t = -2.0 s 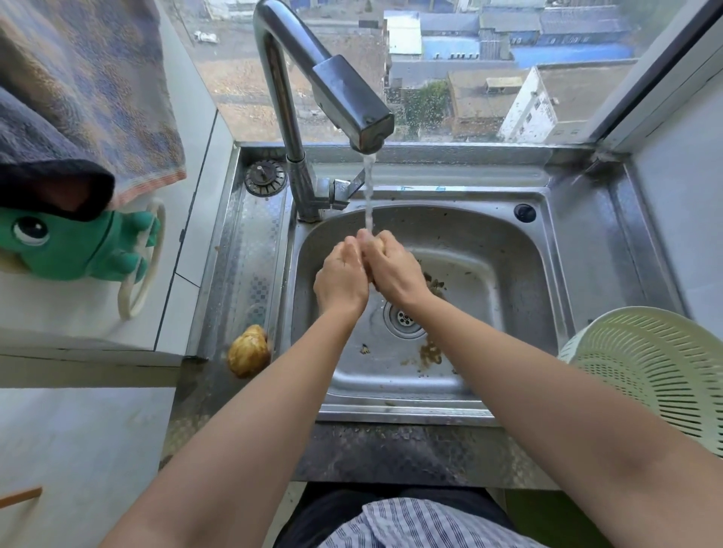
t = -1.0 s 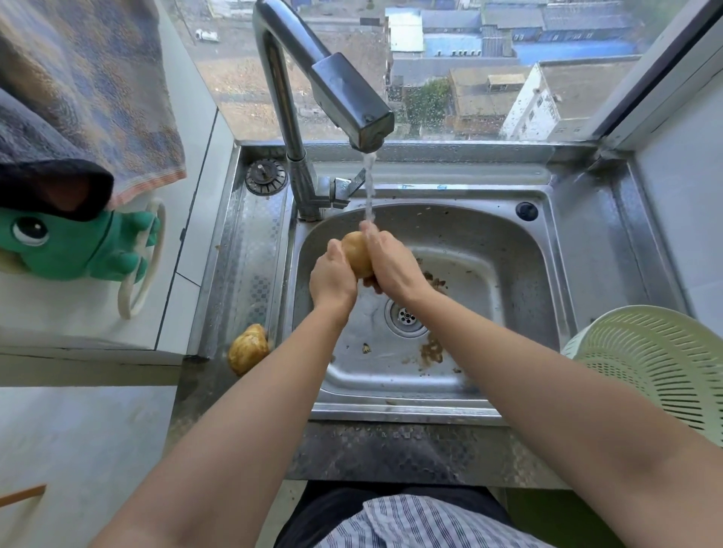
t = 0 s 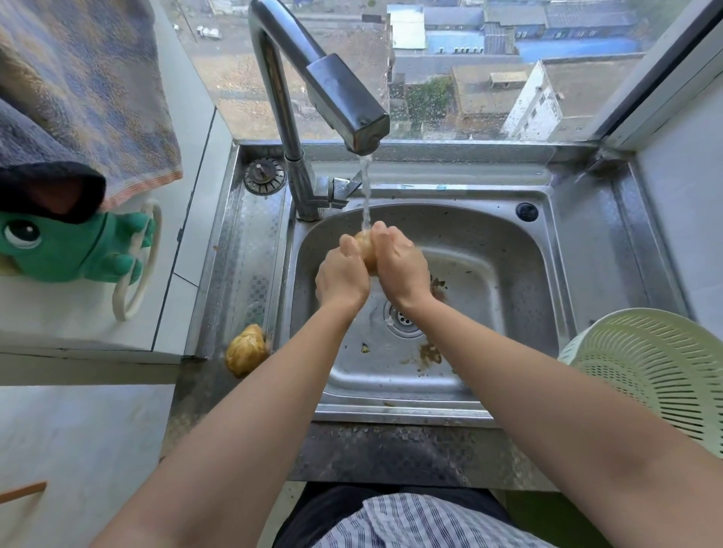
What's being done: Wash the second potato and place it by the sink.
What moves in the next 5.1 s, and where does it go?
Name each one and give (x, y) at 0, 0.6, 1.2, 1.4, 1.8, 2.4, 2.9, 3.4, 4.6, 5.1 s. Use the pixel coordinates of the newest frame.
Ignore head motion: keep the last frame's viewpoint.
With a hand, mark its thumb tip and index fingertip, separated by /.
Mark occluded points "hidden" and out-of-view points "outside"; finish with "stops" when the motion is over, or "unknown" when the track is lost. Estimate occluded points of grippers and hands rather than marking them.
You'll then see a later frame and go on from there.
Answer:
smooth round yellow potato: (366, 250) (366, 253) (357, 249) (360, 248) (362, 265) (363, 254) (349, 257) (354, 253) (349, 254) (334, 269)
left hand: (343, 233)/(364, 255) (342, 222)/(354, 256) (331, 226)/(354, 252) (328, 230)/(350, 248) (343, 243)/(370, 280) (340, 232)/(357, 251) (316, 248)/(345, 267) (334, 241)/(354, 243) (351, 232)/(359, 243) (351, 243)/(335, 259)
right hand: (380, 223)/(374, 255) (363, 225)/(368, 248) (374, 227)/(371, 246) (381, 230)/(371, 256) (376, 233)/(378, 254) (380, 224)/(363, 256) (347, 226)/(356, 257) (372, 228)/(356, 264) (367, 219)/(363, 254) (364, 234)/(355, 263)

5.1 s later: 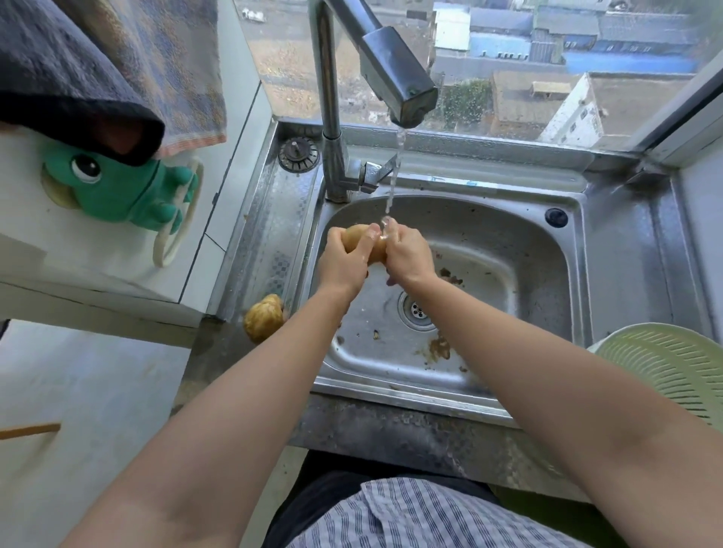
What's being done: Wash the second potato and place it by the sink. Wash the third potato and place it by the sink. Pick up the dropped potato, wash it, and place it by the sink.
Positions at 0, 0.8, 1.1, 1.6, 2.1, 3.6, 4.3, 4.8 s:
smooth round yellow potato: (363, 242) (258, 375) (225, 399) stops
oval brown-patched potato: hidden hidden hidden hidden (406, 300) (373, 278) (388, 323) (377, 374)
left hand: (378, 224)/(360, 240) (290, 355)/(240, 343) (314, 314)/(312, 304) (387, 304)/(389, 311) (371, 284)/(374, 294) (357, 253)/(369, 254) (354, 304)/(368, 311) (342, 328)/(355, 324)
right hand: (391, 218)/(379, 246) (336, 273)/(325, 292) (363, 267)/(353, 283) (461, 346)/(477, 325) (400, 293)/(400, 294) (376, 245)/(356, 260) (384, 318)/(396, 310) (390, 345)/(393, 328)

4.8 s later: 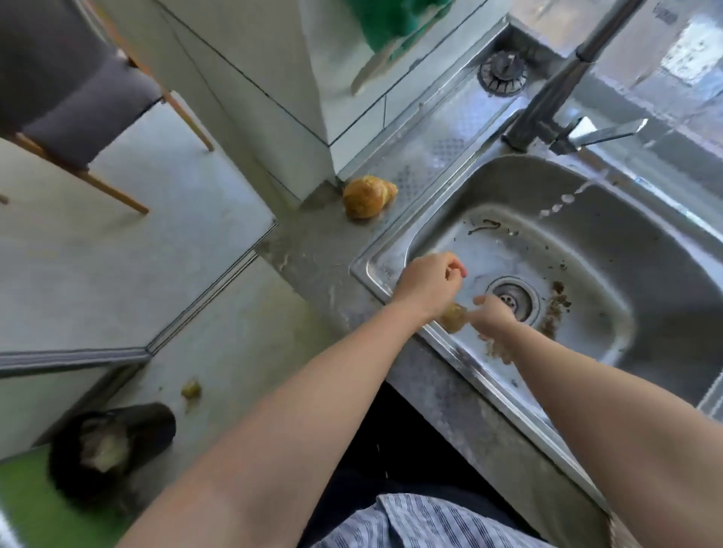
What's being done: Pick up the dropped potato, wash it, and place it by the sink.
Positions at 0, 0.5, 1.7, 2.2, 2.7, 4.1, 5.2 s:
smooth round yellow potato: (191, 391) (191, 391) (191, 391) hidden hidden (135, 263) (541, 208)
left hand: (451, 266)/(461, 272) (404, 271)/(410, 287) (122, 309)/(140, 307) (151, 336)/(163, 337) (185, 379)/(181, 375) (126, 248)/(149, 272) (535, 177)/(527, 203)
right hand: (466, 315)/(475, 303) (426, 256)/(416, 282) (131, 287)/(125, 296) (153, 319)/(151, 325) (201, 334)/(203, 337) (140, 235)/(160, 251) (551, 193)/(547, 191)

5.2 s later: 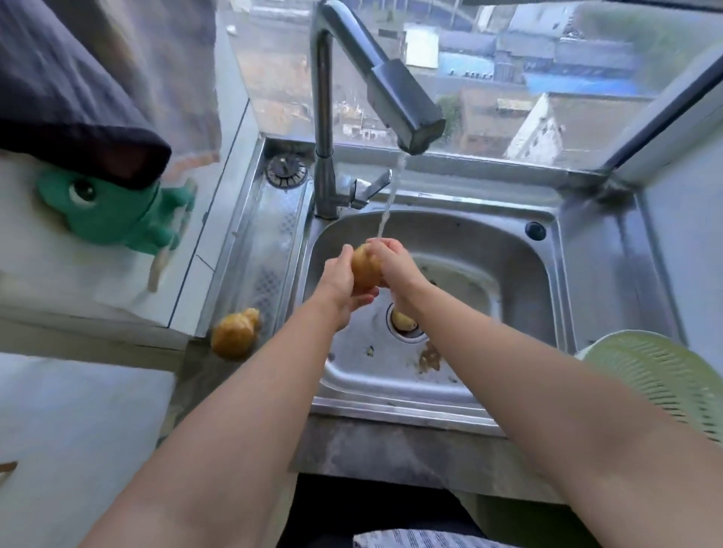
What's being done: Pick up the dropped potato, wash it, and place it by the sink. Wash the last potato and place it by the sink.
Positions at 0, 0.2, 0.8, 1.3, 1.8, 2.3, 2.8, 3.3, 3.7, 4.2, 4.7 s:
smooth round yellow potato: (366, 267) (371, 260) (379, 268) (380, 271) (376, 264) (373, 256) (371, 248) (380, 261) (351, 288) (266, 286) (270, 279)
left hand: (349, 245)/(359, 261) (365, 248)/(368, 256) (374, 255)/(392, 256) (367, 267)/(384, 267) (363, 253)/(382, 264) (368, 233)/(385, 267) (358, 238)/(378, 261) (368, 233)/(377, 246) (319, 270)/(320, 270) (253, 324)/(239, 301) (354, 297)/(363, 302)
right hand: (366, 249)/(365, 246) (368, 237)/(362, 239) (380, 244)/(367, 248) (384, 246)/(369, 255) (372, 248)/(360, 249) (375, 242)/(369, 246) (371, 225)/(368, 237) (388, 230)/(365, 261) (332, 280)/(348, 285) (254, 309)/(258, 266) (397, 307)/(395, 300)

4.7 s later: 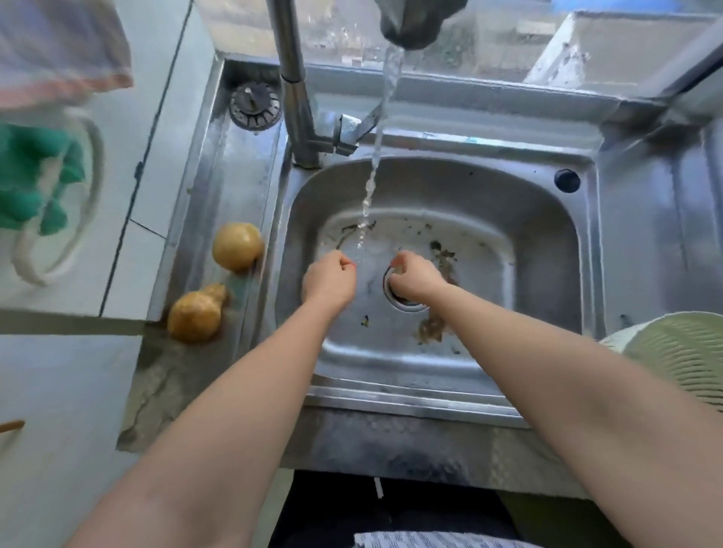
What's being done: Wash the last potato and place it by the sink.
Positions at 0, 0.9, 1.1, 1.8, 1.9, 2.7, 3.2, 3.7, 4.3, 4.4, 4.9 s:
oval brown-patched potato: hidden (383, 253) (374, 243) (386, 240) (381, 238) (363, 218) (364, 220) (365, 228) (348, 221) (350, 229) (358, 234)
left hand: (343, 265)/(354, 270) (354, 236)/(357, 250) (386, 216)/(372, 226) (384, 207)/(391, 207) (375, 205)/(385, 209) (337, 187)/(351, 214) (338, 192)/(371, 233) (359, 184)/(365, 223) (324, 192)/(349, 235) (320, 207)/(349, 249) (332, 207)/(366, 247)
right hand: (395, 274)/(393, 265) (392, 236)/(383, 243) (381, 213)/(363, 254) (388, 197)/(363, 222) (389, 198)/(357, 223) (363, 200)/(356, 203) (357, 199)/(349, 200) (377, 197)/(354, 207) (363, 204)/(342, 200) (357, 204)/(334, 210) (347, 206)/(340, 202)

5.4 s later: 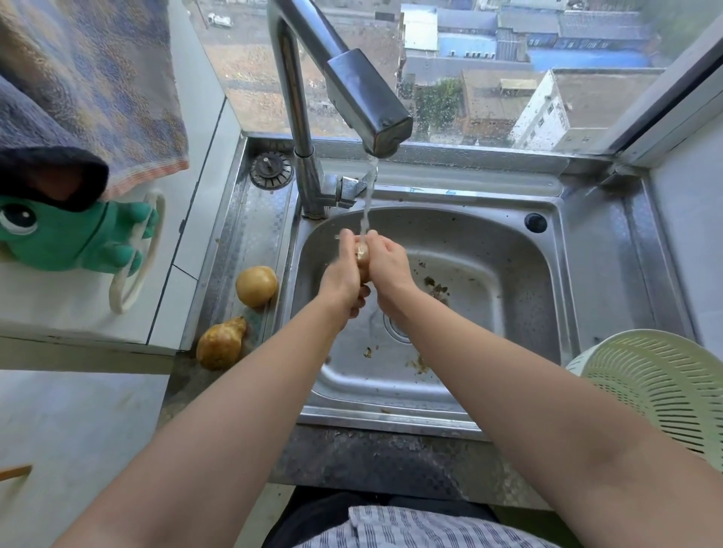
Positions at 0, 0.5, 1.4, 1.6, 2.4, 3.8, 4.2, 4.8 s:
left hand: (346, 232)/(369, 281) (352, 241)/(365, 268) (349, 243)/(374, 264) (331, 250)/(359, 274) (329, 250)/(354, 277) (333, 238)/(353, 240) (340, 225)/(364, 238) (339, 239)/(359, 245)
right hand: (364, 234)/(348, 247) (382, 240)/(359, 250) (367, 227)/(354, 234) (348, 246)/(346, 242) (353, 253)/(343, 242) (363, 230)/(345, 255) (378, 228)/(353, 259) (363, 231)/(350, 275)

